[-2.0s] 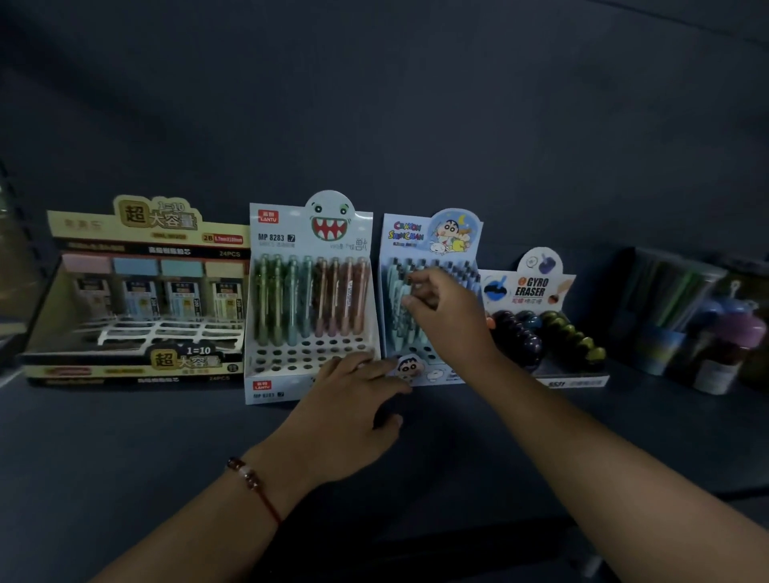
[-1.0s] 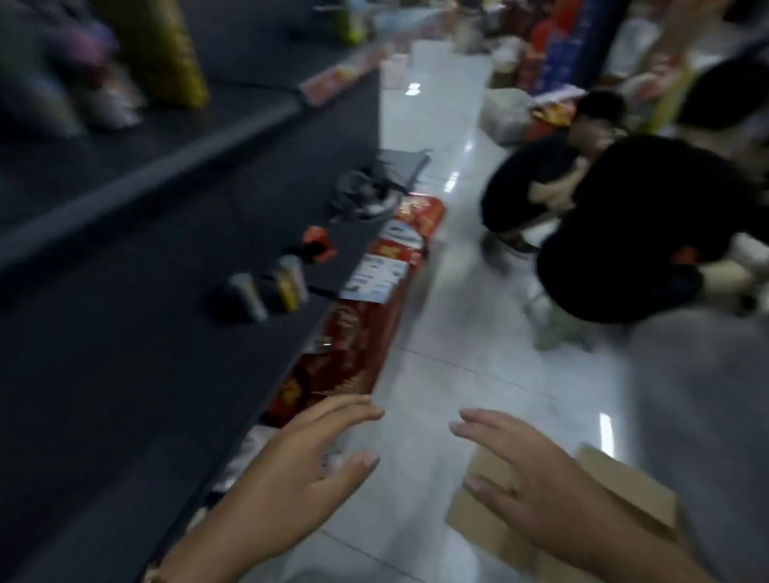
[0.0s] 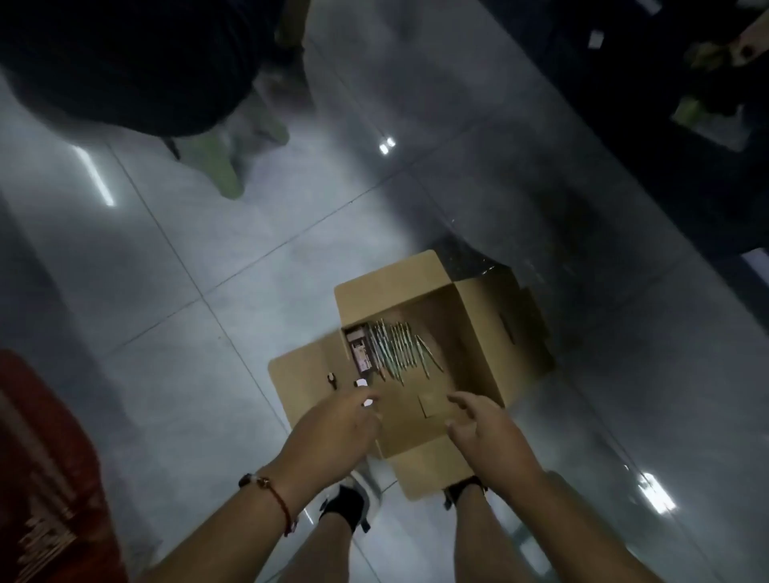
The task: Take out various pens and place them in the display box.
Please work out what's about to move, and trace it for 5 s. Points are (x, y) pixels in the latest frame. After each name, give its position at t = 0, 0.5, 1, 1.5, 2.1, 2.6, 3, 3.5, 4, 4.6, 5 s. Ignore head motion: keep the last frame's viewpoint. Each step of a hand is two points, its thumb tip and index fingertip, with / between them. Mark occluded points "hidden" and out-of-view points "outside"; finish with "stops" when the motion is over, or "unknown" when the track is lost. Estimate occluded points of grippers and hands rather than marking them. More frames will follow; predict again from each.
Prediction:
bunch of assorted pens: (405, 346) (405, 346) (400, 337) (400, 339) (416, 345) (401, 350) (297, 426) hidden hidden hidden hidden
small bunch of blue and green pens: (427, 355) (427, 355) (423, 339) (424, 351) (433, 355) (428, 336) hidden hidden hidden hidden hidden
left hand: (378, 408)/(390, 389) (415, 358)/(409, 349) (422, 343)/(414, 344) (406, 343)/(400, 348) (416, 351)/(414, 355) (412, 356)/(410, 361) (351, 425)/(369, 451) unknown
right hand: (446, 420)/(444, 392) (427, 365)/(432, 358) (432, 366)/(436, 363) (426, 367)/(432, 361) (427, 367)/(432, 371) (426, 353)/(418, 359) (317, 500)/outside unknown

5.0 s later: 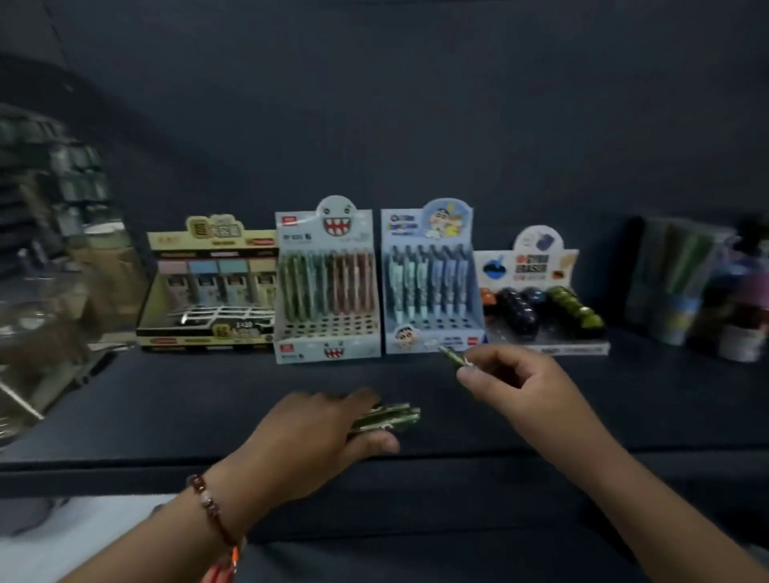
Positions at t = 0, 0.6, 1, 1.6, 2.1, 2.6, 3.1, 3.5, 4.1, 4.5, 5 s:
bunch of assorted pens: (382, 420) (307, 342) (275, 342) (260, 342) (246, 328) (241, 322) (240, 321) (240, 329) (247, 334) (247, 328) (234, 307)
green pen: (457, 359) (345, 261) (292, 255) (265, 280) (262, 286) (264, 293) (248, 278) stops
green pen: hidden hidden hidden hidden hidden hidden hidden hidden hidden (281, 300) (325, 259)
left hand: (392, 448)/(386, 393) (314, 350)/(306, 334) (276, 350)/(287, 325) (264, 351)/(264, 347) (251, 335)/(245, 347) (243, 330)/(239, 341) (246, 330)/(235, 340) (249, 336)/(260, 333) (258, 344)/(261, 339) (253, 338)/(246, 343) (228, 306)/(220, 330)
right hand: (461, 368)/(457, 365) (349, 253)/(344, 239) (314, 236)/(313, 227) (290, 270)/(293, 257) (283, 280)/(287, 267) (279, 285)/(282, 278) (285, 266)/(284, 263) (232, 314)/(232, 310) (242, 306)/(238, 312) (306, 254)/(300, 271) (333, 236)/(331, 232)

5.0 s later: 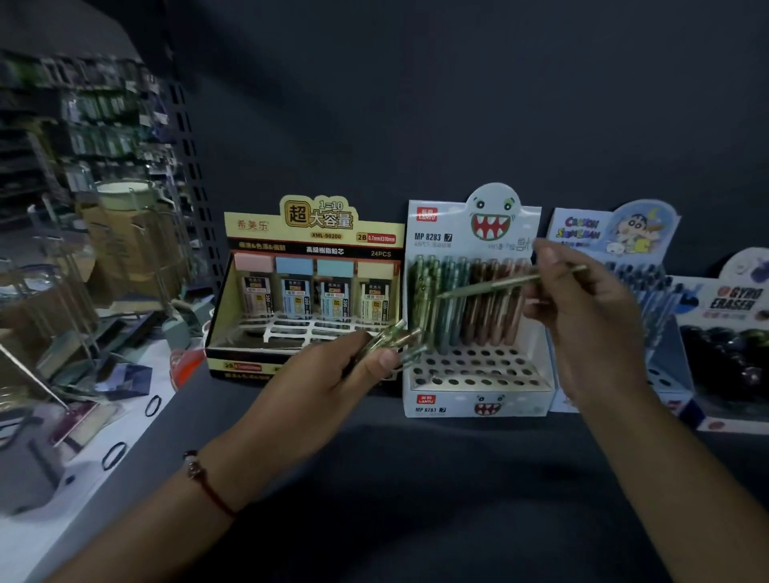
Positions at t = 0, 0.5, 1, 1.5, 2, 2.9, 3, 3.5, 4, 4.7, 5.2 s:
bunch of assorted pens: (387, 349) (367, 322) (370, 328) (380, 334) (386, 336) (388, 340) (382, 339) (427, 380) (447, 391) (438, 388) (435, 384)
green pen: (511, 282) (486, 289) (459, 313) (446, 317) stops
light blue pen: hidden hidden hidden hidden hidden (415, 341) (422, 333) (517, 295) (500, 301) (474, 313) (466, 315)
left hand: (391, 354)/(356, 378) (366, 329)/(345, 362) (371, 329)/(341, 365) (383, 333)/(350, 366) (385, 337)/(354, 369) (394, 348)/(378, 370) (390, 347)/(368, 371) (443, 394)/(425, 365) (452, 401)/(445, 364) (445, 397)/(440, 362) (443, 393)/(435, 358)
right hand: (542, 252)/(532, 244) (495, 271)/(496, 250) (463, 296)/(474, 265) (448, 300)/(457, 268) (436, 306)/(444, 278) (422, 350)/(407, 330) (438, 334)/(421, 319) (538, 241)/(536, 255) (501, 271)/(515, 251) (473, 297)/(481, 276) (465, 303)/(469, 289)

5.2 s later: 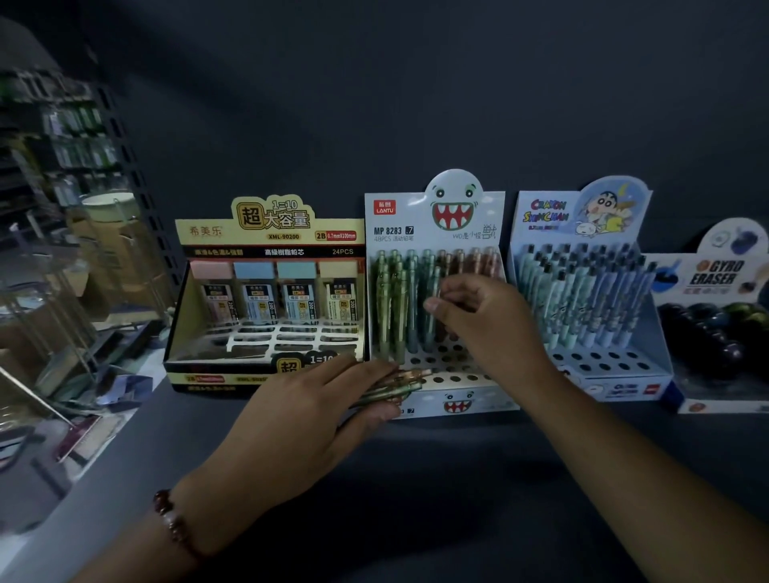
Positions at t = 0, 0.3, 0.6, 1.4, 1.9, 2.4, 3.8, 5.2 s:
bunch of assorted pens: (390, 387) (389, 382) (370, 383) (359, 373) (363, 378) (364, 382) (363, 384) hidden
pink pen: hidden hidden (378, 369) (404, 328) (445, 304) (460, 294) (450, 308) hidden
left hand: (395, 398)/(394, 359) (392, 393)/(390, 354) (389, 390)/(384, 356) (371, 381)/(365, 369) (376, 385)/(369, 373) (378, 386)/(375, 372) (381, 391)/(374, 378) (384, 478)/(397, 393)
right hand: (428, 297)/(434, 282) (434, 281)/(440, 267) (390, 362)/(389, 358) (446, 283)/(438, 282) (470, 260)/(464, 254) (469, 257)/(468, 237) (459, 270)/(463, 242) (441, 278)/(440, 253)

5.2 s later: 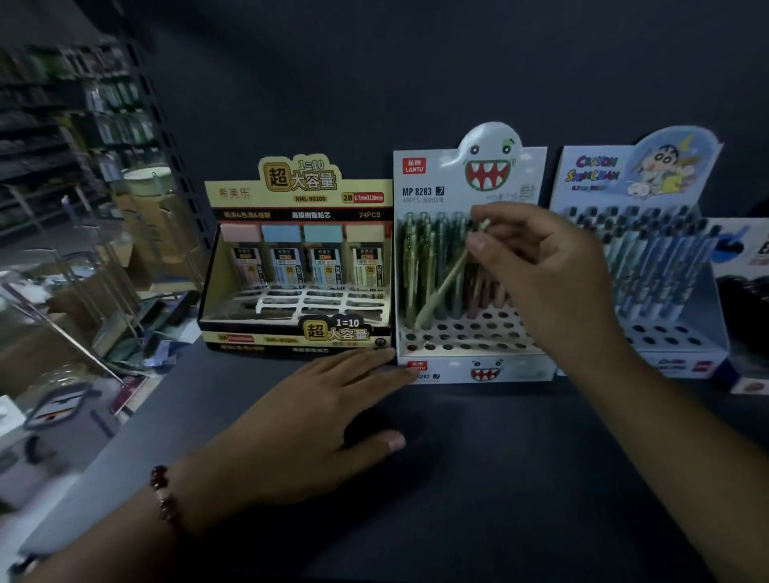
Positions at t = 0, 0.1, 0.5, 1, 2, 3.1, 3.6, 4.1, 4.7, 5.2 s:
green pen: (449, 276) (443, 284) (426, 292) (410, 292) hidden hidden hidden hidden hidden hidden
right hand: (472, 238)/(473, 211) (463, 247)/(461, 216) (441, 255)/(437, 222) (416, 265)/(410, 227) unknown

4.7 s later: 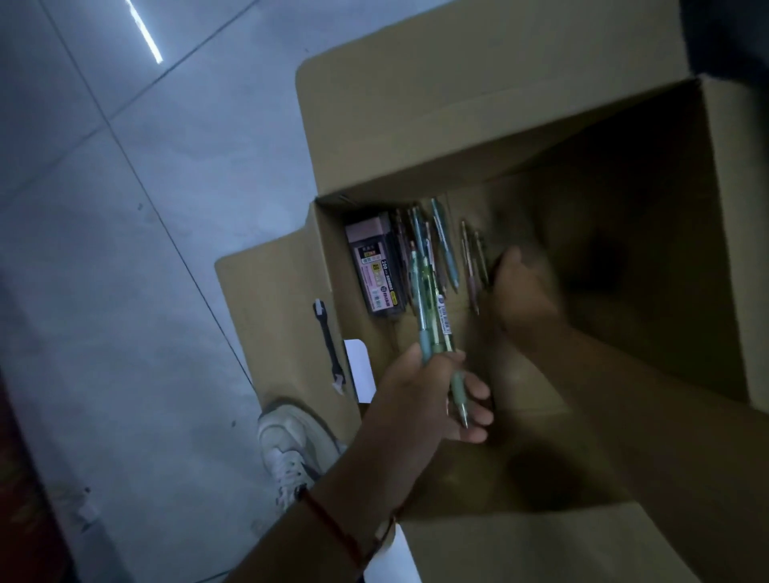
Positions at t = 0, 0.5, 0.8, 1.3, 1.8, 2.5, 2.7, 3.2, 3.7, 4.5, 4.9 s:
green pen: (482, 258) (581, 407) hidden hidden hidden hidden hidden hidden hidden hidden hidden
left hand: (453, 353)/(465, 355) (436, 454)/(459, 470) unknown
right hand: (479, 283)/(507, 262) (534, 417)/(507, 407) unknown

